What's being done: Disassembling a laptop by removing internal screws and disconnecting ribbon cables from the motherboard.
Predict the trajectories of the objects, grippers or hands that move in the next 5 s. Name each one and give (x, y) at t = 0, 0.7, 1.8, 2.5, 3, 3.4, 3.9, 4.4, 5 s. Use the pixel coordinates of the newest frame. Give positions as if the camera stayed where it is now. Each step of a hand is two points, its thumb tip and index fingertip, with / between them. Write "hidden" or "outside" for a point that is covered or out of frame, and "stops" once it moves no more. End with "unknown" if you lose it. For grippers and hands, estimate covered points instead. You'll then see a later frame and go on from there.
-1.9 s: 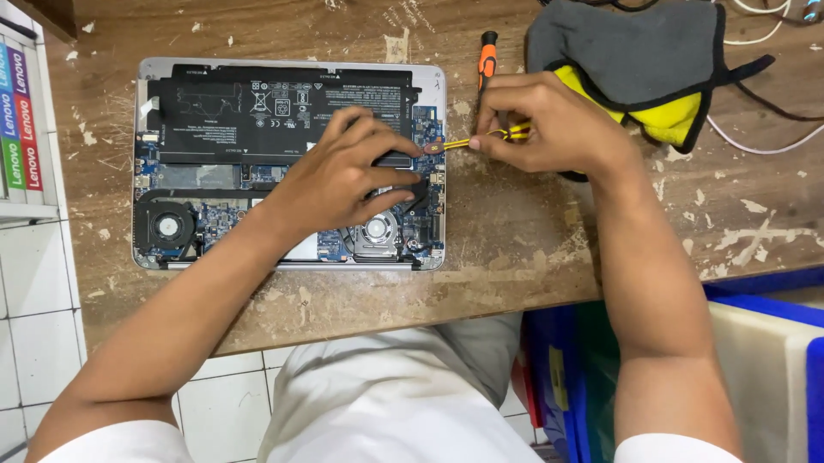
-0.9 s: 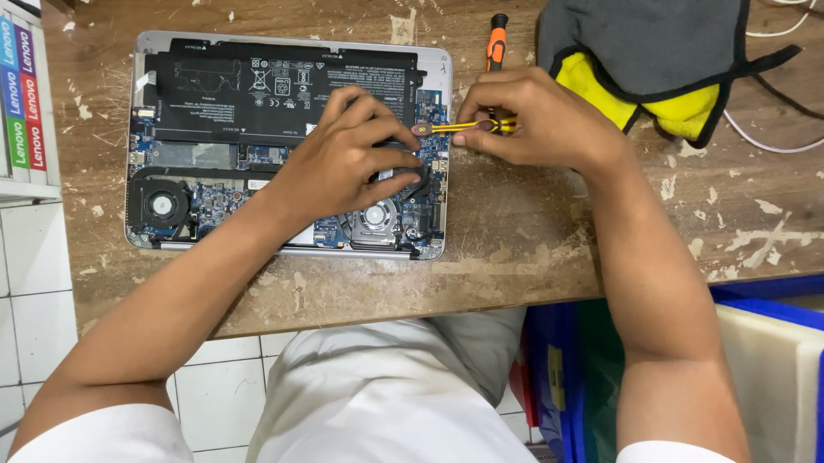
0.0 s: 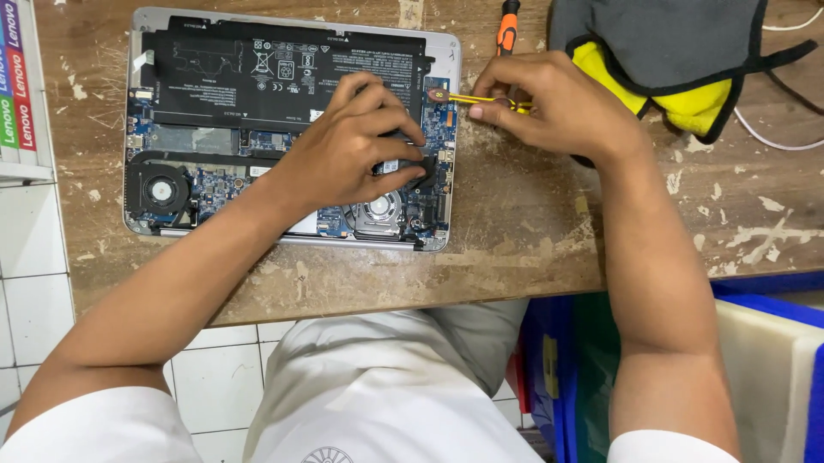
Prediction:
yellow-handled small brush tool: (479, 100) (482, 96) (478, 113) (462, 108) (461, 94) (462, 100) (438, 112) (423, 116) (398, 110)
left hand: (428, 176)/(421, 159) (425, 182)/(414, 167) (398, 183)/(411, 160) (383, 265)/(411, 156) (384, 236)/(406, 126) (386, 235)/(409, 125) (385, 237)/(411, 128) (385, 237)/(406, 131) (343, 160)/(345, 125)
right hand: (472, 116)/(477, 101) (474, 110)/(476, 99) (467, 120)/(468, 119) (465, 113)/(473, 105) (451, 104)/(482, 99) (455, 109)/(487, 103) (428, 122)/(468, 118) (416, 121)/(453, 123) (397, 115)/(416, 116)

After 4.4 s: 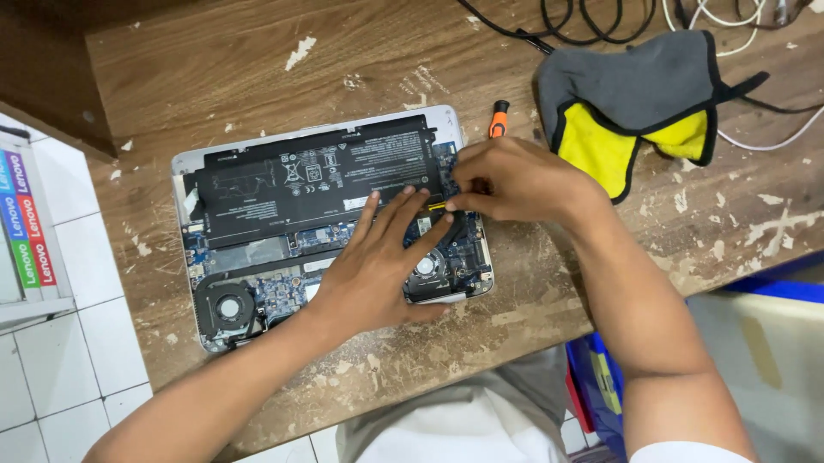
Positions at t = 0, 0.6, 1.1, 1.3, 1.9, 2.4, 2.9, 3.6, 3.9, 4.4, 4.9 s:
yellow-handled small brush tool: (457, 201) (437, 204) (438, 204) (437, 207) (461, 179) (458, 182) (456, 185) (453, 185) (452, 190) (460, 221) (443, 217)
left hand: (447, 314)/(449, 220) (401, 258)/(394, 227) (358, 219)/(356, 199) (359, 220)/(356, 205) (362, 223)/(359, 202) (364, 223)/(358, 204) (371, 228)/(360, 203) (376, 228)/(376, 221) (376, 228)/(382, 225) stops
right hand: (451, 206)/(486, 202) (438, 208)/(455, 206) (438, 206)/(456, 199) (433, 211)/(450, 203) (461, 185)/(476, 172) (460, 187)/(474, 176) (455, 190)/(468, 179) (453, 191)/(463, 181) (452, 195)/(464, 184) (465, 222)/(471, 221) (444, 220)/(462, 215)

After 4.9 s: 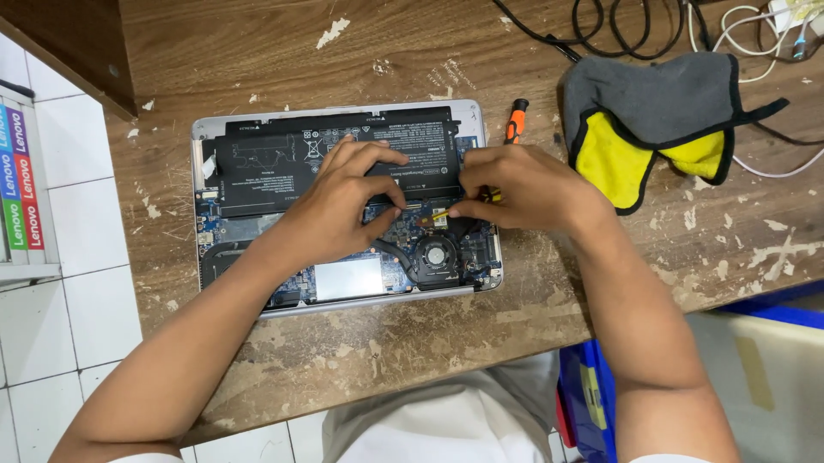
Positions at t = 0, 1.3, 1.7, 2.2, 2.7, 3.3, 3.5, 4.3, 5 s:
yellow-handled small brush tool: (460, 208) (443, 216) (437, 222) (421, 227) (417, 228) (416, 237) (436, 244) (446, 258) (463, 189)
left hand: (393, 214)/(398, 211) (386, 211)/(398, 212) (385, 209)/(398, 211) (382, 205)/(399, 211) (381, 204)/(399, 212) (374, 198)/(400, 205) (375, 200)/(401, 204) (386, 205)/(402, 206) (427, 241)/(431, 230)
right hand: (461, 211)/(479, 208) (442, 219)/(463, 216) (437, 223)/(461, 223) (420, 229)/(442, 231) (416, 227)/(436, 227) (416, 240)/(441, 237) (441, 251)/(465, 241) (455, 258)/(478, 249) (463, 210)/(471, 207)

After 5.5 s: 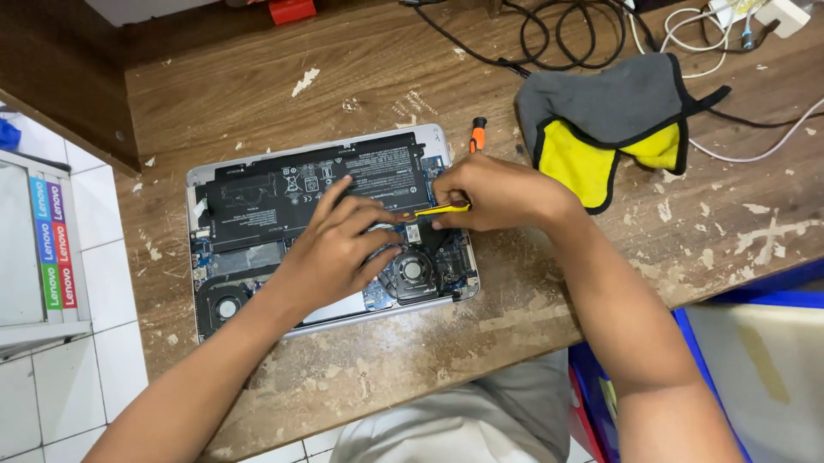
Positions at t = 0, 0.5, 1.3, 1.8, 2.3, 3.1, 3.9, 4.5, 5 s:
yellow-handled small brush tool: (436, 211) (432, 204) (442, 192) (445, 203) (442, 199) (439, 201) (408, 219) (403, 212) (396, 216)
left hand: (399, 255)/(397, 246) (409, 260)/(408, 254) (400, 265)/(401, 255) (391, 287)/(398, 254) (368, 235)/(368, 229) (366, 239)/(370, 234) (356, 249)/(366, 224) (335, 252)/(364, 225) (322, 231)/(355, 215)
right hand: (444, 222)/(462, 214) (433, 237)/(457, 225) (446, 198)/(447, 193) (454, 208)/(449, 198) (459, 197)/(446, 197) (459, 203)/(443, 195) (419, 223)/(415, 225) (409, 213)/(411, 211) (408, 224)/(398, 219)

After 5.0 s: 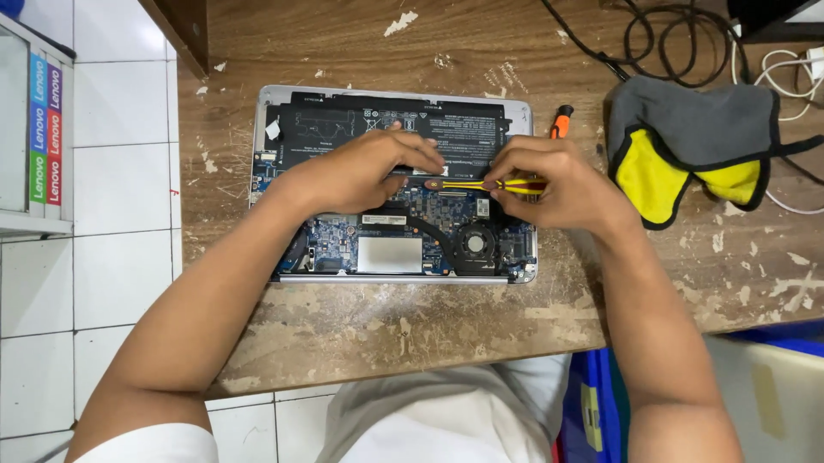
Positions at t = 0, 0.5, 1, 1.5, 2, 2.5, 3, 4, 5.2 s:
yellow-handled small brush tool: (483, 185) (485, 183) (485, 185) (486, 185) (487, 184) (489, 186) (490, 194) (482, 209) (448, 196)
left hand: (402, 183)/(439, 175) (389, 199)/(397, 198) (388, 197)/(397, 198) (389, 200)/(394, 199) (387, 198)/(393, 199) (388, 199)/(394, 199) (389, 199)/(397, 186) (401, 196)/(401, 188) (381, 181)/(403, 184)
right hand: (492, 196)/(485, 189) (500, 197)/(488, 182) (501, 197)/(488, 184) (501, 195)/(490, 182) (501, 195)/(490, 184) (505, 195)/(490, 184) (508, 206)/(492, 192) (500, 221)/(499, 218) (462, 202)/(460, 207)

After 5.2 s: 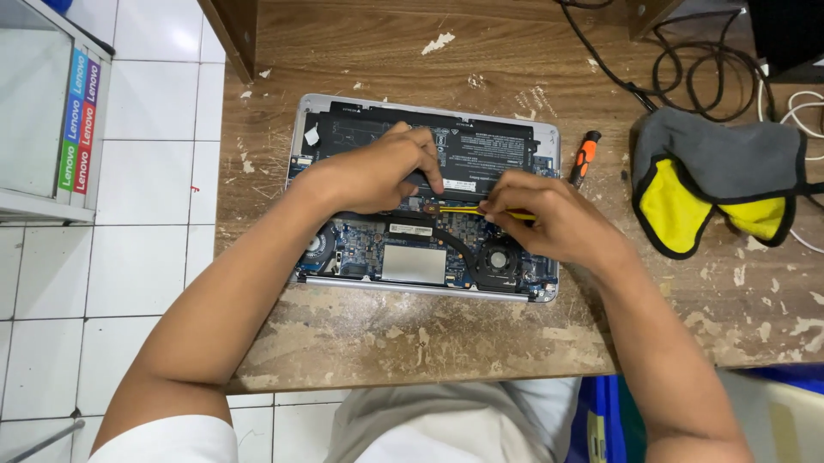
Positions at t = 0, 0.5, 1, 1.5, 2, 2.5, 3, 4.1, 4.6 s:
yellow-handled small brush tool: (476, 211) (449, 209) (454, 211) (451, 211) (503, 197) (508, 200) (508, 202) (484, 200) (483, 206)
open silver laptop with exposed internals: (421, 198) (421, 198) (421, 198) (421, 198) (421, 198) (424, 199) (463, 205) stops
left hand: (410, 192)/(432, 197) (404, 186)/(432, 196) (407, 189)/(434, 196) (409, 187)/(434, 197) (403, 204)/(437, 159) (404, 203)/(443, 161) (443, 201)/(473, 164) (413, 203)/(432, 194) (387, 217)/(414, 216)
right hand: (490, 218)/(488, 223) (470, 218)/(469, 226) (469, 219)/(471, 227) (467, 216)/(471, 226) (508, 206)/(512, 199) (511, 208)/(520, 204) (512, 210)/(517, 204) (495, 200)/(489, 200) (491, 208)/(486, 207)

